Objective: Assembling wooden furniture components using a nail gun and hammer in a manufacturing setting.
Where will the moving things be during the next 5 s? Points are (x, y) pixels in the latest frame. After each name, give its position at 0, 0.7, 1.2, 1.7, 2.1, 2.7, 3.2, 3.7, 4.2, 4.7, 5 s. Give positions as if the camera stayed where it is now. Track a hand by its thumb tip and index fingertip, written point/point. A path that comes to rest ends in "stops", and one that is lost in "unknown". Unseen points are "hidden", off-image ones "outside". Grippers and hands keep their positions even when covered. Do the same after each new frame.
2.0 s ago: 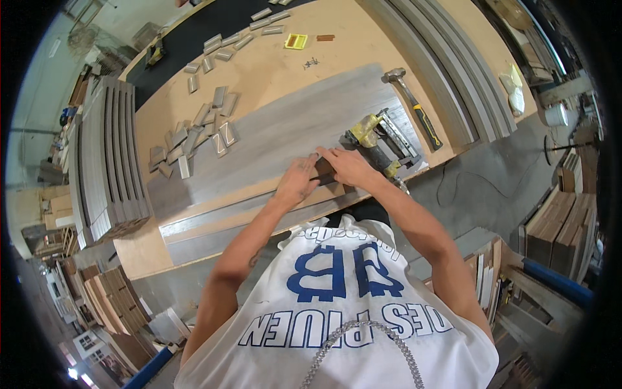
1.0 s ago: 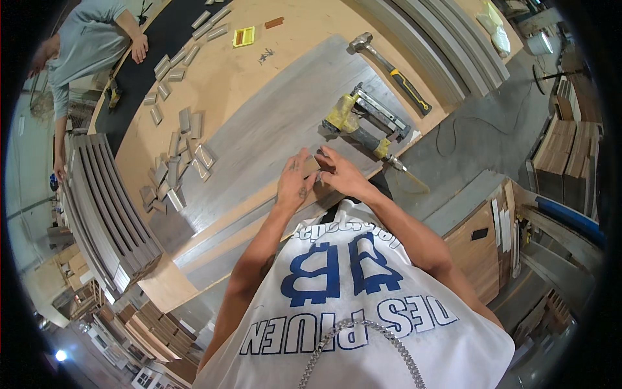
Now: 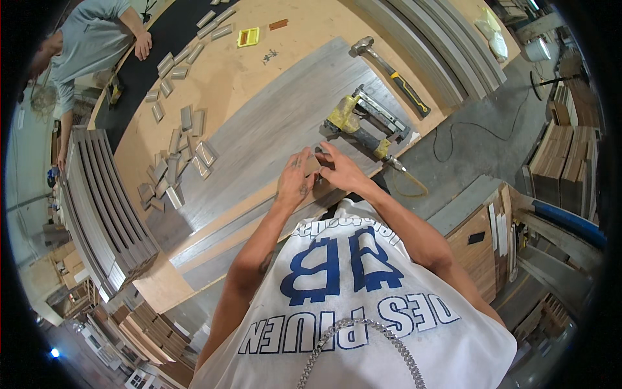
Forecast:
left hand: (315, 174)/(308, 148) (316, 173)/(308, 148) (311, 175)/(307, 147) (312, 176)/(306, 146) (303, 182)/(293, 151) (300, 183)/(289, 157) (298, 183)/(288, 158) (300, 182)/(290, 155) (314, 177)/(305, 141) stops
right hand: (321, 171)/(324, 143) (329, 183)/(328, 154) (319, 170)/(322, 139) (325, 173)/(315, 145) (327, 166)/(317, 154) (327, 165)/(317, 155) (327, 165)/(319, 155) (327, 166)/(319, 156) (330, 163)/(319, 152) (322, 173)/(323, 165) (320, 171)/(321, 161)

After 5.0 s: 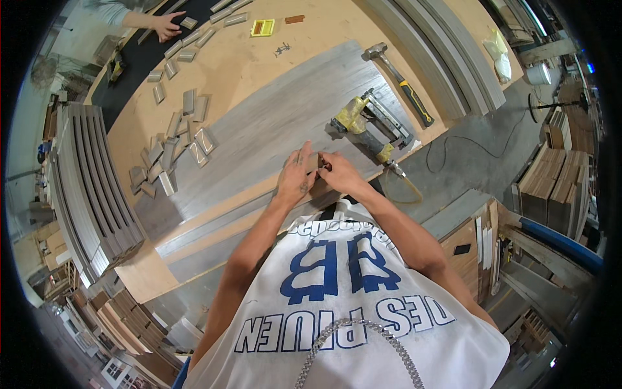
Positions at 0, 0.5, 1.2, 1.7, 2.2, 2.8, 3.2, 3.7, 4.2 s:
yellow pneumatic nail gun: (367, 124) (367, 124) (367, 124) (359, 117) (345, 159) (343, 162) (340, 152) (335, 153) (362, 154)
long grey wooden strip with tan edge: (230, 204) (231, 204) (233, 205) (238, 204) (244, 203) stops
left hand: (315, 173)/(307, 141) (314, 173)/(308, 142) (317, 172)/(308, 143) (319, 171)/(311, 146) (321, 172)/(313, 144) (321, 170)/(314, 144) (324, 170)/(315, 145) (325, 170)/(316, 146) (300, 181)/(290, 164)
right hand: (320, 169)/(321, 160) (319, 166)/(321, 164) (329, 178)/(327, 170) (360, 134)/(372, 107) (339, 167)/(347, 165) (340, 172)/(352, 170) (336, 161)/(351, 163) (330, 162)/(347, 161) (358, 161)/(373, 159)

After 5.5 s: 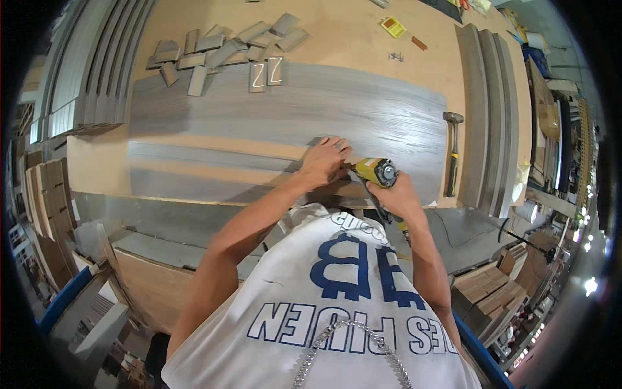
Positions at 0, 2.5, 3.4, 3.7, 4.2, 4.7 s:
yellow pneumatic nail gun: (374, 176) (415, 150) stops
long grey wooden strip with tan edge: (241, 148) (243, 143) (220, 154) (227, 41) (266, 152) (260, 143)
long grey wooden strip with tan edge: (239, 172) (239, 172) (216, 171) (182, 77) (262, 167) (257, 171)
left hand: (346, 174)/(350, 152) outside (237, 162)/(245, 151) (226, 156)/(237, 110) (243, 170)/(238, 154) (259, 90)/(238, 76)
right hand: (373, 183)/(382, 182) (353, 158)/(336, 137) (333, 195)/(317, 158) (319, 204)/(340, 139) (386, 159)/(383, 151) (361, 179)/(351, 184)

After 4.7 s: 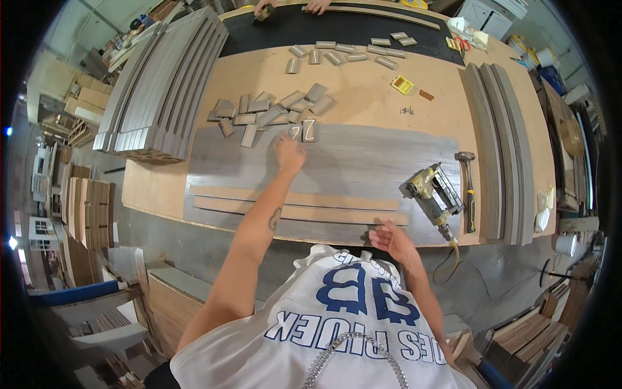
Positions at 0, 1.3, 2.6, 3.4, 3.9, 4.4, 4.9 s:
small grey block with glue zigzag: (294, 132) (415, 223) (393, 225) (389, 225) (397, 222) (389, 229) (400, 234)
left hand: (302, 147)/(285, 135) (360, 208)/(363, 191) (361, 232)/(366, 215) (360, 232)/(363, 214) (366, 234)/(372, 208) (370, 233)/(383, 210) (372, 233)/(385, 209)
right hand: (385, 220)/(377, 227) (425, 234)/(418, 238) (388, 234)/(389, 217) (387, 234)/(389, 220) (389, 238)/(400, 215) (379, 237)/(395, 221) (396, 250)/(403, 228)

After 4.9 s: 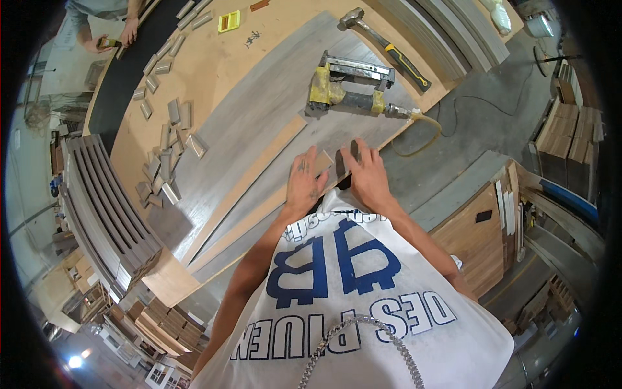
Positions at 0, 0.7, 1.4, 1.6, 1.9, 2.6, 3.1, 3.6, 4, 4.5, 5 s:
yellow pneumatic nail gun: (347, 87) (347, 87) (347, 87) (347, 87) (347, 87) (347, 87) (346, 94) (357, 166) (361, 164) (359, 165) (353, 156)
small grey block with glue zigzag: (341, 163) (328, 169) (332, 169) (332, 169) (333, 168) (331, 164) hidden hidden hidden hidden hidden
left hand: (325, 174)/(314, 146) (327, 173)/(314, 146) (328, 172)/(315, 145) (329, 172)/(315, 145) (329, 171)/(315, 145) (328, 170)/(317, 145) (332, 170)/(318, 146) (331, 171)/(321, 144) (332, 174)/(323, 144) (332, 172)/(322, 144) (334, 171)/(327, 151)
right hand: (359, 171)/(346, 147) (339, 169)/(329, 152) (344, 175)/(336, 157) (343, 176)/(335, 160) (344, 173)/(336, 160) (340, 173)/(334, 155) (352, 112)/(357, 79) (359, 177)/(364, 163) (360, 174)/(366, 162) (357, 172)/(363, 162) (350, 165)/(357, 157)

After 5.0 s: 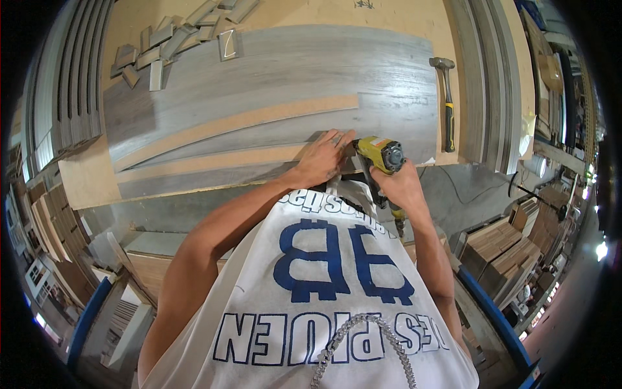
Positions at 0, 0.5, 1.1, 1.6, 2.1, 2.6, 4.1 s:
yellow pneumatic nail gun: (379, 162) (391, 173) (359, 174) (355, 172) (356, 164) (374, 153) (427, 121)
small grey block with glue zigzag: (228, 45) (228, 45) (228, 45) (228, 45) (228, 45) (228, 45) (368, 109)
left hand: (344, 161)/(349, 140) (318, 163)/(317, 135) (326, 159)/(326, 137) (326, 162)/(327, 139) (325, 161)/(327, 138) (326, 161)/(327, 138) (355, 127)/(341, 93)
right hand: (375, 168)/(379, 164) (389, 181)/(393, 180) (358, 185)/(366, 176) (356, 186)/(362, 171) (354, 173)/(362, 166) (371, 165)/(378, 158) (383, 113)/(382, 107)

